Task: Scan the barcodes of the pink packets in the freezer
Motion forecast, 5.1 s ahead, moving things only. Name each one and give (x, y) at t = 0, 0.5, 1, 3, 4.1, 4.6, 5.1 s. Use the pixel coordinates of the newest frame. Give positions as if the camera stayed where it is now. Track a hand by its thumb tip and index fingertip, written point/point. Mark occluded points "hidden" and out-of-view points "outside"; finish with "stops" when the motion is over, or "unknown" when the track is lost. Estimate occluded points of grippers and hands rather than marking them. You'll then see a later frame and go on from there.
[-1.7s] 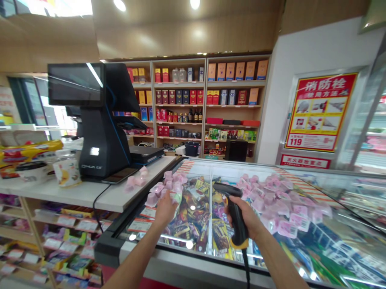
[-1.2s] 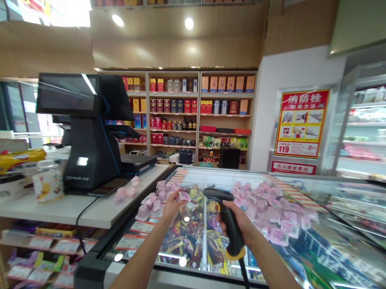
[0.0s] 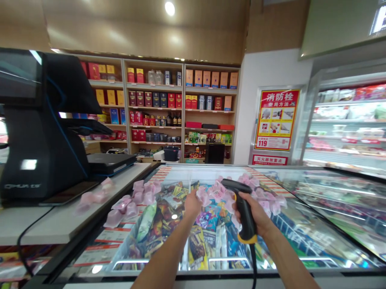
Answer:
black and yellow barcode scanner: (243, 207) (238, 209) (207, 213) (222, 211) (204, 218) (230, 210) (219, 214)
pink packet: (113, 218) (113, 218) (111, 214) (196, 208) hidden hidden hidden
pink packet: hidden hidden hidden hidden (161, 196) (195, 200) (205, 204)
left hand: (199, 203)/(197, 193) (191, 201)/(192, 190) (118, 217)/(115, 210) (174, 199)/(172, 193) (156, 188)/(158, 187) (198, 202)/(196, 199) (178, 201)/(177, 190)
right hand: (239, 193)/(235, 198) (233, 195)/(230, 200) (203, 199)/(199, 206) (217, 198)/(215, 204) (200, 203)/(196, 211) (227, 197)/(224, 204) (216, 200)/(213, 206)

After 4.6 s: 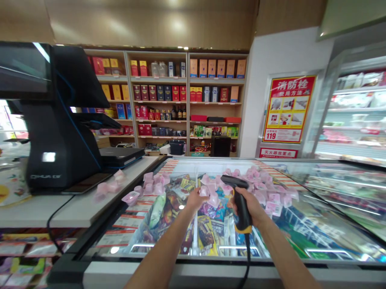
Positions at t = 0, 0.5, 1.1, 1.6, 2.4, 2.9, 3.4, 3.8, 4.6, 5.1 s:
black and yellow barcode scanner: (240, 201) (229, 204) (201, 213) (210, 210) (227, 204) (214, 210) (215, 207) (218, 210) (231, 203) (212, 207)
pink packet: (204, 191) (214, 195) hidden hidden hidden hidden hidden hidden hidden hidden
pink packet: (130, 197) (130, 197) (143, 185) (173, 190) (206, 192) hidden hidden hidden hidden hidden
pink packet: hidden hidden hidden hidden hidden (167, 192) (175, 183) (181, 182) (206, 191) hidden
left hand: (206, 194)/(204, 190) (187, 192)/(186, 181) (151, 194)/(146, 182) (177, 195)/(172, 180) (173, 189)/(173, 179) (167, 186)/(166, 185) (169, 179)/(172, 179) (175, 178)/(178, 178) (197, 186)/(197, 183) (160, 191)/(160, 187)
right hand: (236, 189)/(233, 195) (225, 191)/(222, 197) (197, 198)/(194, 211) (205, 196)/(203, 205) (222, 191)/(220, 197) (209, 196)/(207, 203) (210, 192)/(207, 200) (214, 196)/(210, 203) (226, 190)/(223, 195) (207, 194)/(205, 201)

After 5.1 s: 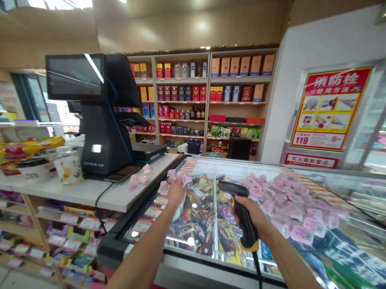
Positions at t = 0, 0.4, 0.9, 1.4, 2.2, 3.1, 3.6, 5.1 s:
black and yellow barcode scanner: (242, 212) (241, 217) (244, 216) (260, 209) (240, 212) (240, 216) (261, 209) (254, 209)
pink packet: (180, 181) (193, 180) (200, 181) (209, 189) hidden hidden hidden hidden
pink packet: (163, 187) (163, 187) (163, 187) (163, 187) (165, 183) (191, 180) (210, 187) hidden
left hand: (183, 188)/(183, 184) (188, 175)/(190, 175) (195, 175)/(197, 175) (207, 183)/(205, 182) (171, 185)/(170, 180) (186, 174)/(188, 174) (208, 182)/(206, 180) unknown
right hand: (237, 198)/(233, 205) (236, 201)/(233, 211) (239, 201)/(235, 207) (253, 195)/(249, 200) (235, 197)/(232, 205) (234, 199)/(231, 208) (255, 195)/(251, 202) (248, 193)/(244, 199)

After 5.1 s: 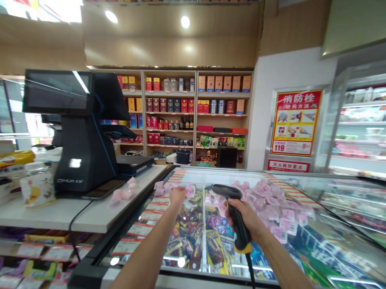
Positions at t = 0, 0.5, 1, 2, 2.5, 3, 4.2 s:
black and yellow barcode scanner: (235, 214) (250, 213) (237, 207) (230, 212) (237, 205) (226, 205) (240, 207)
pink packet: hidden hidden hidden (188, 186) (213, 200) hidden hidden
pink packet: hidden hidden hidden (168, 187) (168, 187) hidden (205, 196)
right hand: (229, 199)/(227, 206) (245, 200)/(241, 206) (233, 194)/(229, 200) (225, 197)/(222, 205) (233, 193)/(229, 197) (222, 193)/(219, 198) (236, 195)/(231, 199)

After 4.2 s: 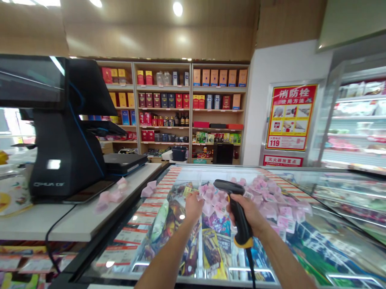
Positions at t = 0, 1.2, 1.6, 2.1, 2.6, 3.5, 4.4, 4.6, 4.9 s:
black and yellow barcode scanner: (237, 209) (220, 217) (226, 219) (235, 207) (227, 206) (213, 220) (239, 210) (240, 210) (246, 209)
pink packet: (152, 185) (175, 185) (182, 187) (201, 201) hidden hidden hidden hidden hidden
pink packet: (147, 192) (147, 192) (147, 192) (147, 192) (154, 180) (167, 194) hidden hidden hidden
left hand: (201, 200)/(200, 194) (172, 178)/(177, 179) (178, 181)/(182, 185) (199, 198)/(198, 199) (160, 185)/(158, 179) (175, 197)/(176, 185) (211, 211)/(198, 189) (220, 215)/(208, 191) unknown
right hand: (232, 195)/(227, 200) (214, 201)/(211, 208) (221, 202)/(217, 210) (230, 193)/(227, 199) (223, 194)/(220, 199) (207, 204)/(204, 214) (237, 196)/(231, 201) (238, 196)/(231, 200) (244, 196)/(237, 200)

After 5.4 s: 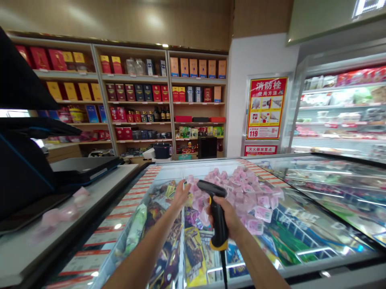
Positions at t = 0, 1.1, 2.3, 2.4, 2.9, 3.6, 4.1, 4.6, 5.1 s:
black and yellow barcode scanner: (217, 210) hidden outside (24, 284) (31, 266) (54, 278) (79, 280) (26, 288) outside
pink packet: hidden hidden (151, 207) (150, 206) (123, 210) stops
pink packet: hidden hidden hidden hidden hidden (189, 186) (183, 190) (172, 198) (141, 203)
right hand: (214, 198)/(208, 203) (204, 203)/(202, 207) (173, 195)/(173, 195) (173, 196)/(173, 196) (159, 195)/(157, 189) (194, 183)/(192, 182) (187, 185)/(183, 185) (176, 194)/(173, 194) (145, 198)/(144, 197)

